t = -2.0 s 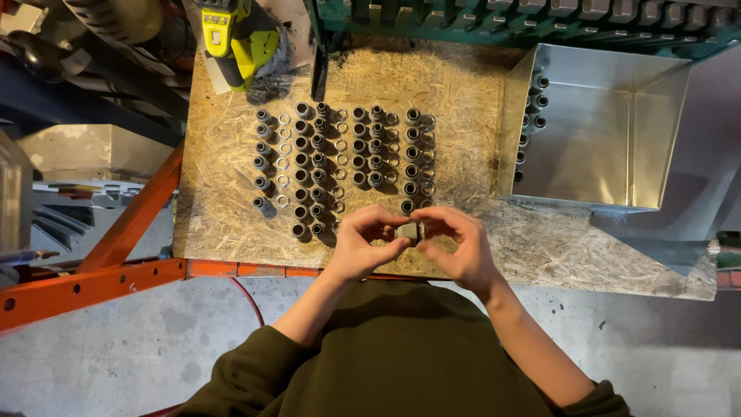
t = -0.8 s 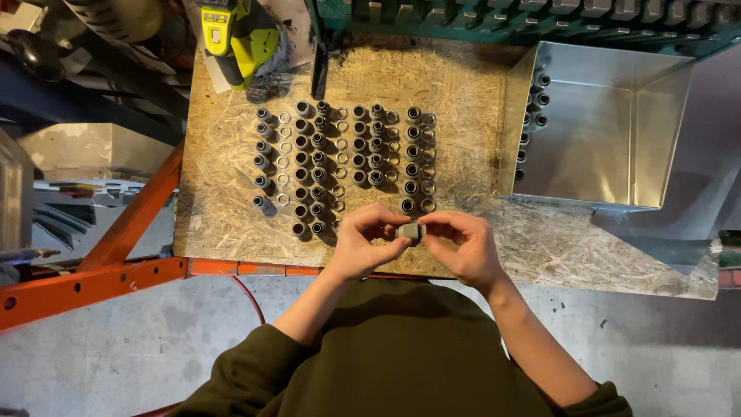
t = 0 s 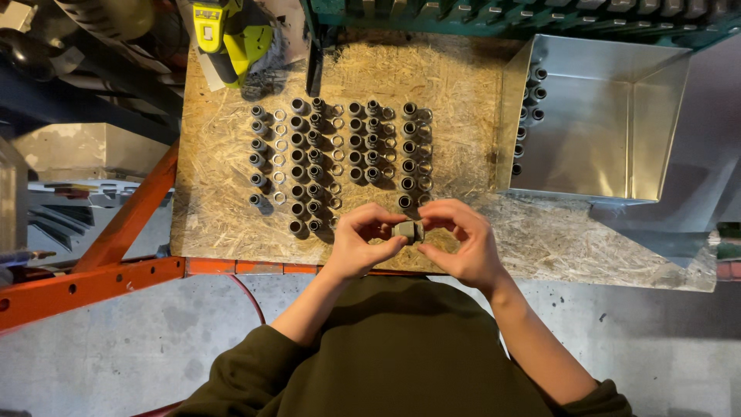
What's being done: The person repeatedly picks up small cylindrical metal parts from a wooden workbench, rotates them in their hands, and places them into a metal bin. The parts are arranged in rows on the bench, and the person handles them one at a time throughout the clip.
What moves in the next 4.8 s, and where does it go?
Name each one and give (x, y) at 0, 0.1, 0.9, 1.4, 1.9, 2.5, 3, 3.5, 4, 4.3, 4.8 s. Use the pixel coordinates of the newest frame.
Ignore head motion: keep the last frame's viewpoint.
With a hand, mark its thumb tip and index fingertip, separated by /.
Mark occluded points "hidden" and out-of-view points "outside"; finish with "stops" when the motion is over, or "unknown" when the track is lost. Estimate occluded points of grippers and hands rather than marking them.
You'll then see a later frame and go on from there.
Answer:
thin metal lock ring: (420, 232) (422, 231) (452, 224) (429, 226) (425, 222) (426, 221) (426, 221) hidden hidden hidden hidden
gray metal hex fitting: (536, 115) (536, 115) (536, 115) (536, 115) (536, 115) (536, 115) (554, 124) (448, 216) (407, 231) stops
thin metal lock ring: hidden hidden hidden hidden hidden hidden hidden (453, 220) (423, 231) stops
left hand: (407, 240)/(403, 216) (408, 240)/(403, 217) (407, 229)/(403, 210) (404, 236)/(395, 214) (409, 238)/(390, 212) (404, 239)/(402, 227) (395, 240)/(393, 225) (439, 227)/(430, 194) (411, 242)/(407, 216) (406, 240)/(402, 218) (407, 246)/(403, 222)
right hand: (414, 244)/(418, 221) (415, 245)/(418, 218) (439, 236)/(448, 221) (426, 230)/(433, 219) (420, 231)/(427, 220) (534, 144)/(544, 124) (533, 133)/(549, 115) (434, 235)/(445, 203) (417, 242)/(420, 222) (407, 247)/(411, 219) (413, 240)/(413, 227)

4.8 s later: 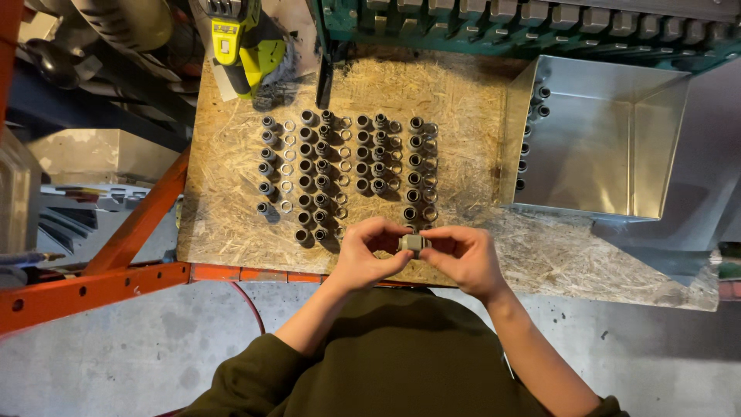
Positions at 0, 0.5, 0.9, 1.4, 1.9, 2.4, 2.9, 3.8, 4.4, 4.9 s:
right hand: (419, 250)/(419, 237) (419, 260)/(420, 231) (418, 261)/(424, 227) (427, 248)/(425, 235) (425, 262)/(433, 223) (427, 258)/(429, 235) stops

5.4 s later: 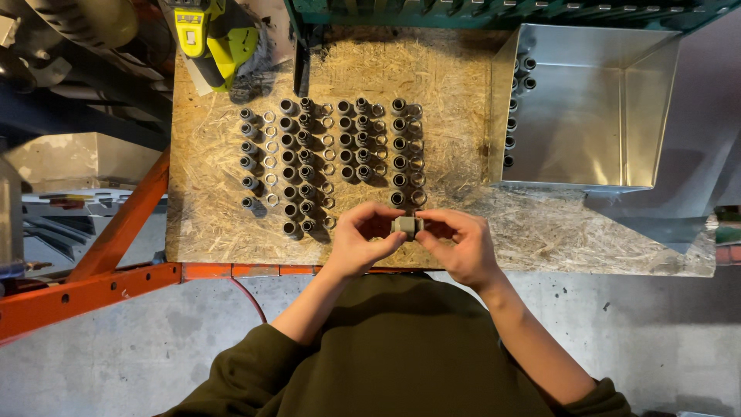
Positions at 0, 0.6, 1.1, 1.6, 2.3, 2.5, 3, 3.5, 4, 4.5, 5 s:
gray metal hex fitting: (404, 226) (402, 226) (399, 221) (387, 239) (395, 239) (395, 239) (395, 239) (395, 238) (395, 238) hidden hidden
thin metal lock ring: (419, 226) (421, 226) (428, 225) (435, 232) (422, 236) stops
left hand: (407, 234)/(403, 213) (409, 234)/(404, 212) (402, 231)/(395, 210) (390, 250)/(389, 227) (398, 251)/(391, 234) (398, 252)/(391, 234) (399, 252)/(391, 237) (402, 255)/(386, 231) (370, 219)/(364, 209) (410, 207)/(399, 191) (408, 212)/(393, 192)
right hand: (414, 233)/(416, 216) (413, 242)/(414, 220) (423, 243)/(430, 218) (437, 233)/(435, 229) (422, 241)/(426, 228) (421, 239)/(427, 228) (424, 241)/(426, 227) (432, 236)/(437, 221) (525, 174)/(530, 162) (530, 119)/(535, 100) (520, 107)/(527, 90)

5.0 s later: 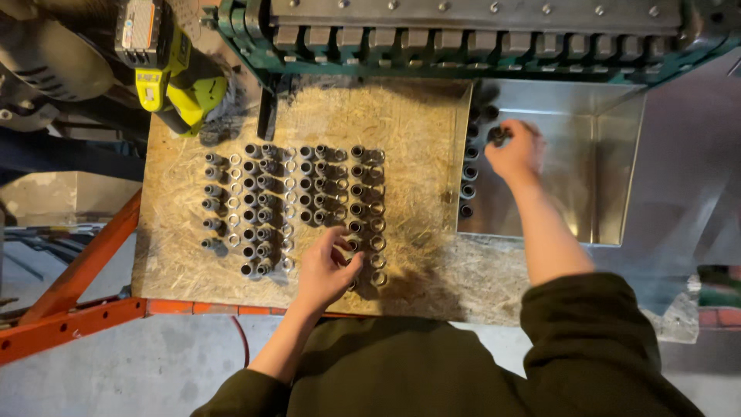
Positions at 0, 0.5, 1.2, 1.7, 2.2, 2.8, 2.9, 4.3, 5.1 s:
gray metal hex fitting: (498, 137) (355, 263) (292, 299) (296, 296) (298, 300) (309, 299) (310, 297) (304, 289) (303, 289)
thin metal lock ring: hidden (386, 261) (343, 286) (350, 283) (351, 284) (355, 283) (356, 281) (345, 278) (352, 275)
left hand: (361, 258)/(348, 236) (377, 271)/(375, 235) (342, 295)/(340, 266) (342, 293)/(340, 264) (349, 296)/(346, 268) (350, 296)/(348, 268) (351, 297)/(349, 269) (344, 275)/(343, 257) (347, 276)/(346, 257)
right hand: (492, 147)/(500, 130) (368, 272)/(372, 247) (338, 303)/(337, 275) (343, 293)/(346, 270) (335, 301)/(342, 264) (349, 298)/(349, 273) (350, 293)/(353, 273) (341, 292)/(338, 271) (350, 283)/(352, 262)

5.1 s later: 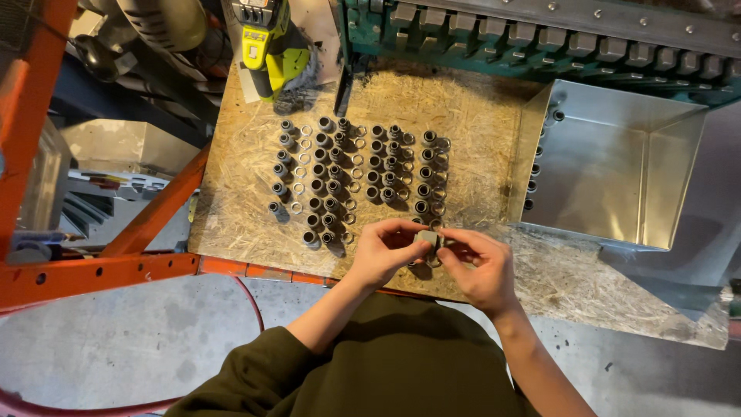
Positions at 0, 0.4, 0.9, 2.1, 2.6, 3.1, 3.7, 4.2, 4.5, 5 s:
gray metal hex fitting: (425, 241) (424, 239) (425, 239) (425, 239) (424, 236) (437, 181) (461, 146) (462, 148) (462, 148) (467, 142)
thin metal lock ring: (440, 243) (440, 240) (443, 242) (443, 242) (442, 239) (483, 202) (475, 159) (476, 152) stops
left hand: (431, 245)/(427, 229) (429, 242)/(424, 228) (430, 243)/(424, 227) (429, 243)/(424, 227) (428, 242)/(424, 227) (449, 193)/(446, 169) (456, 154)/(467, 120) (457, 160)/(466, 126) (457, 161)/(466, 126) (448, 201)/(454, 183)
right hand: (438, 250)/(441, 232) (435, 249)/(441, 231) (436, 257)/(442, 232) (437, 252)/(442, 233) (441, 254)/(443, 240) (472, 209)/(483, 191) (468, 166)/(479, 162) (473, 162)/(478, 154) (476, 161)/(481, 153) (559, 137)/(567, 114)

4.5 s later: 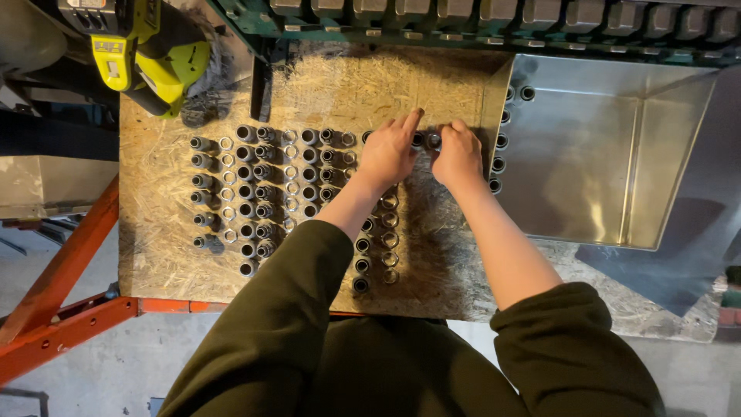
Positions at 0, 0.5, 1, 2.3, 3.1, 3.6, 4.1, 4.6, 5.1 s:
gray metal hex fitting with lock ring: (527, 93) (527, 93) (544, 112) (353, 330) (344, 325) (332, 324) (332, 326) (344, 329) (344, 329)
left hand: (413, 156)/(419, 114) (397, 216)/(402, 194) (370, 248)/(371, 230) (367, 325)/(364, 292) (357, 323)/(354, 287) (345, 323)/(345, 288) (347, 325)/(344, 289) (357, 325)/(352, 289) (354, 325)/(347, 289)
right hand: (436, 152)/(442, 142) (532, 115)/(541, 86) (530, 122)/(542, 104) (365, 333)/(362, 322) (354, 328)/(357, 302) (343, 328)/(348, 307) (347, 326)/(348, 303) (358, 329)/(360, 310) (353, 340)/(362, 290)

